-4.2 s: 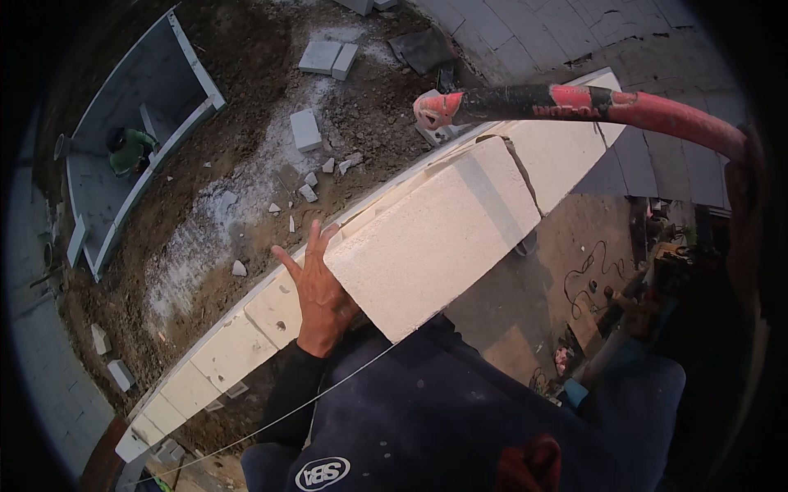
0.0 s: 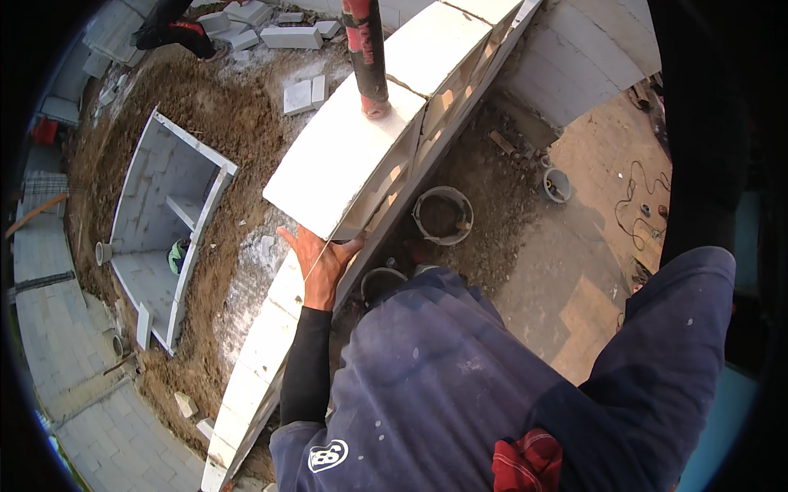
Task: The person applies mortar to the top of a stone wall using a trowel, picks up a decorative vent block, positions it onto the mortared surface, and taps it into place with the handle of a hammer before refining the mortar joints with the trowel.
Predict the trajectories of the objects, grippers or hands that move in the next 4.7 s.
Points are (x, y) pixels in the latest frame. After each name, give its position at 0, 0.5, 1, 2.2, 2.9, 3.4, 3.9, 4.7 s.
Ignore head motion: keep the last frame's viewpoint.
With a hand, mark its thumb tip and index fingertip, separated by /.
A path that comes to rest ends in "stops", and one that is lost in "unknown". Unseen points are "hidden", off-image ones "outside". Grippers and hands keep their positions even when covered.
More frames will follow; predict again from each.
red-handled hammer: hidden hidden hidden (451, 11) (468, 29) stops
left hand: (361, 241)/(325, 202) (360, 244)/(325, 203) (358, 248)/(327, 213) (359, 245)/(328, 209) (315, 316)/(275, 319) (349, 375)/(331, 374) (475, 400)/(472, 402) (518, 393)/(513, 396)

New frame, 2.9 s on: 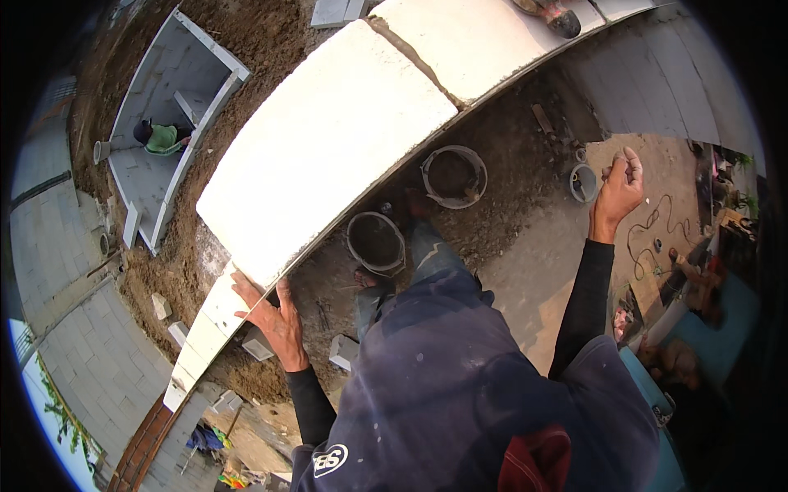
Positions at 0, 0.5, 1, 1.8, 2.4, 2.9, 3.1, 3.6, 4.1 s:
wooden-handled trowel: (469, 193) (469, 193) (469, 193) (469, 193) (467, 187) (513, 196) (486, 194) (522, 205) (396, 234)
left hand: (282, 280)/(240, 276) (311, 332)/(293, 327) (432, 363)/(429, 364) (473, 375)/(468, 375) (487, 381)/(479, 378) (477, 369)/(472, 367) (478, 370)/(471, 368) (468, 351)/(458, 347) (449, 349)/(441, 349)
right hand: (616, 155)/(617, 149) (519, 245)/(521, 248) (524, 246)/(533, 244) (479, 198)/(489, 190) (471, 186)/(481, 180) (526, 198)/(526, 188) (508, 192)/(510, 199) (538, 205)/(541, 200) (423, 235)/(413, 218)

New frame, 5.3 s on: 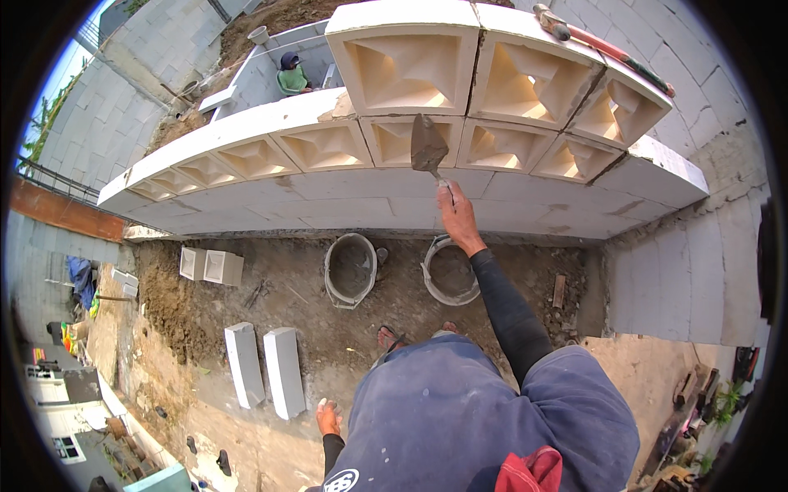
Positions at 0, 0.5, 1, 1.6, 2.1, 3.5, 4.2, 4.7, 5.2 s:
wooden-handled trowel: (432, 160) (477, 164) (499, 154) (537, 116) (528, 118) (498, 212) (504, 220) (495, 247) (493, 235)
left hand: (330, 400)/(324, 396) (343, 403)/(335, 399) (343, 388)/(335, 383) (340, 346)/(332, 341) (287, 153)/(278, 138) (359, 149)/(361, 119) (362, 145)/(373, 124) (357, 141)/(355, 122) (359, 134)/(356, 115)
right hand: (443, 189)/(441, 184) (488, 192)/(487, 185) (513, 185)/(516, 177) (550, 161)/(553, 151) (519, 157)/(513, 153) (485, 251)/(488, 248) (484, 254)/(486, 254) (467, 271)/(472, 272) (466, 266)/(471, 268)

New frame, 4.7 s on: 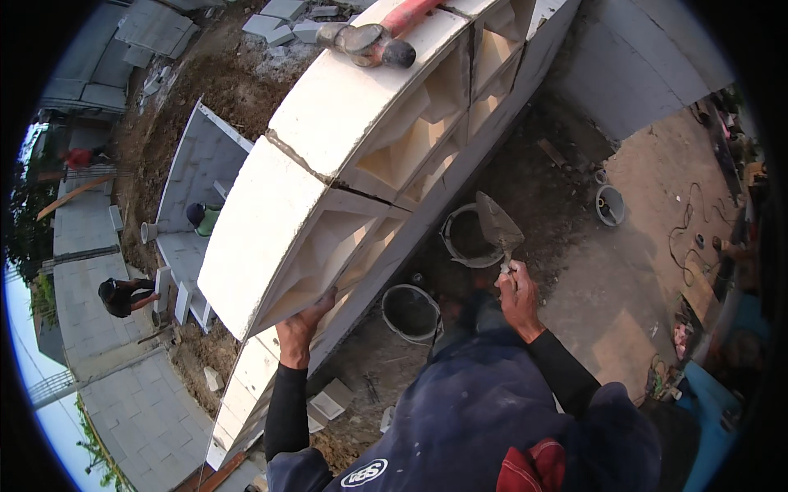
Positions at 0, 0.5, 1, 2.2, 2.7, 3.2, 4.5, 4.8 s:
wooden-handled trowel: (504, 239) (493, 234) (505, 242) (356, 306) (295, 332) (378, 338) (336, 308) (392, 306)
left hand: (333, 292)/(312, 281) (329, 288)/(307, 278) (334, 288)/(311, 267) (390, 423)/(394, 423) (355, 400)/(351, 396) (388, 416)/(386, 414) (373, 396)/(370, 393) (390, 391)/(387, 389)
right hand: (502, 275)/(504, 266) (499, 277)/(502, 268) (514, 278)/(511, 268) (372, 331)/(377, 316) (317, 355)/(328, 359) (398, 368)/(406, 357) (368, 336)/(368, 315) (430, 333)/(428, 310)

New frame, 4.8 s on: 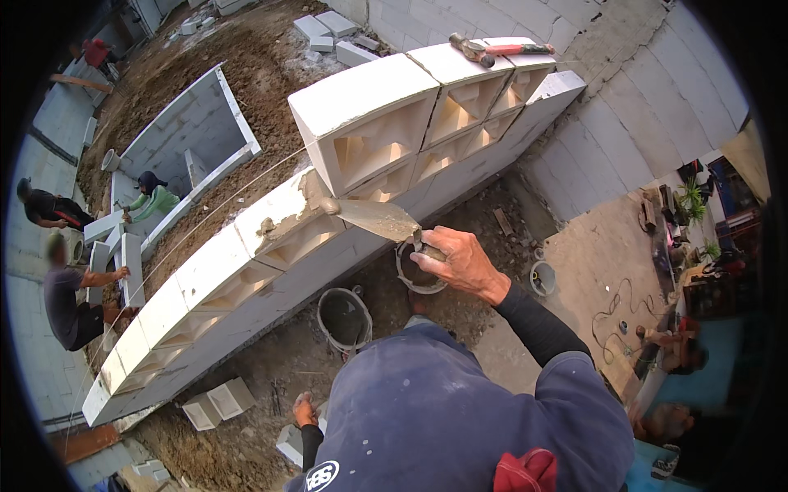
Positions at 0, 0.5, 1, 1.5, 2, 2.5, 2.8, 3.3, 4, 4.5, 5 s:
wooden-handled trowel: (393, 226) (475, 154) (468, 128) (475, 152) (458, 159) (459, 149) (436, 139) (430, 163) (453, 129) (447, 177) (463, 139)
left hand: (305, 391)/(300, 391) (331, 372)/(324, 375) (380, 400)/(374, 404) (355, 377)/(349, 381) (357, 392)/(350, 396) (359, 389)/(352, 394) (351, 396)/(344, 400) (360, 395)/(352, 398) (364, 383)/(356, 388) (368, 394)/(361, 399) (369, 385)/(362, 390)
right hand: (419, 259)/(422, 239) (510, 171)/(508, 157) (505, 136)/(501, 125) (505, 167)/(501, 151) (484, 172)/(484, 160) (479, 172)/(472, 164) (460, 163)/(448, 162) (455, 184)/(453, 181) (482, 154)/(478, 150) (467, 193)/(468, 179) (486, 165)/(489, 150)

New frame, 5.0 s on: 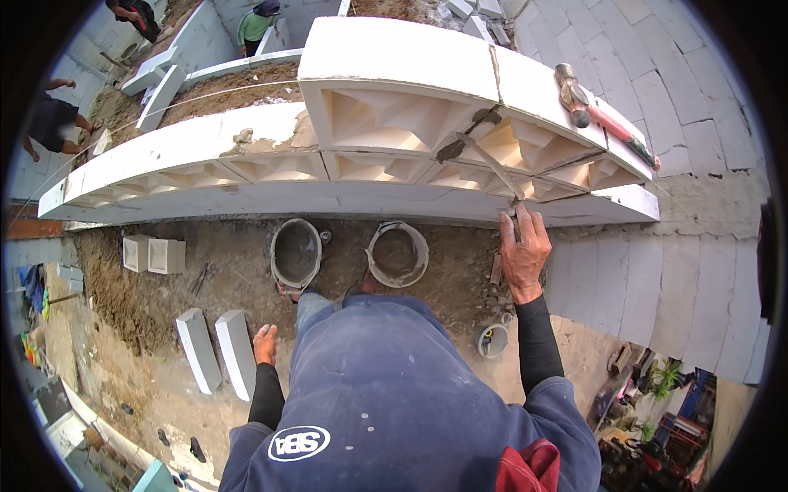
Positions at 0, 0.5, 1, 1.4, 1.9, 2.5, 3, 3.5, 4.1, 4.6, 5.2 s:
wooden-handled trowel: (501, 175) (512, 171) (397, 219) (266, 204) (274, 187) (320, 177) (316, 204) (329, 205) (481, 176) (480, 180) (490, 157)
left hand: (273, 325)/(267, 324) (265, 322)/(259, 321) (259, 333)/(253, 332) (246, 336)/(242, 335) (193, 300)/(193, 298) (190, 288)/(192, 285) (188, 278)/(193, 279) (211, 286)/(213, 282) (230, 273)/(228, 269) (242, 318)/(237, 315) (246, 295)/(244, 293)
right hand: (504, 216)/(519, 205) (502, 210)/(515, 200) (403, 259)/(410, 244) (275, 251)/(286, 235) (260, 234)/(280, 222) (294, 220)/(315, 217) (291, 237)/(315, 232) (317, 238)/(338, 237) (482, 212)/(481, 199) (485, 211)/(491, 202) (497, 198)/(499, 190)

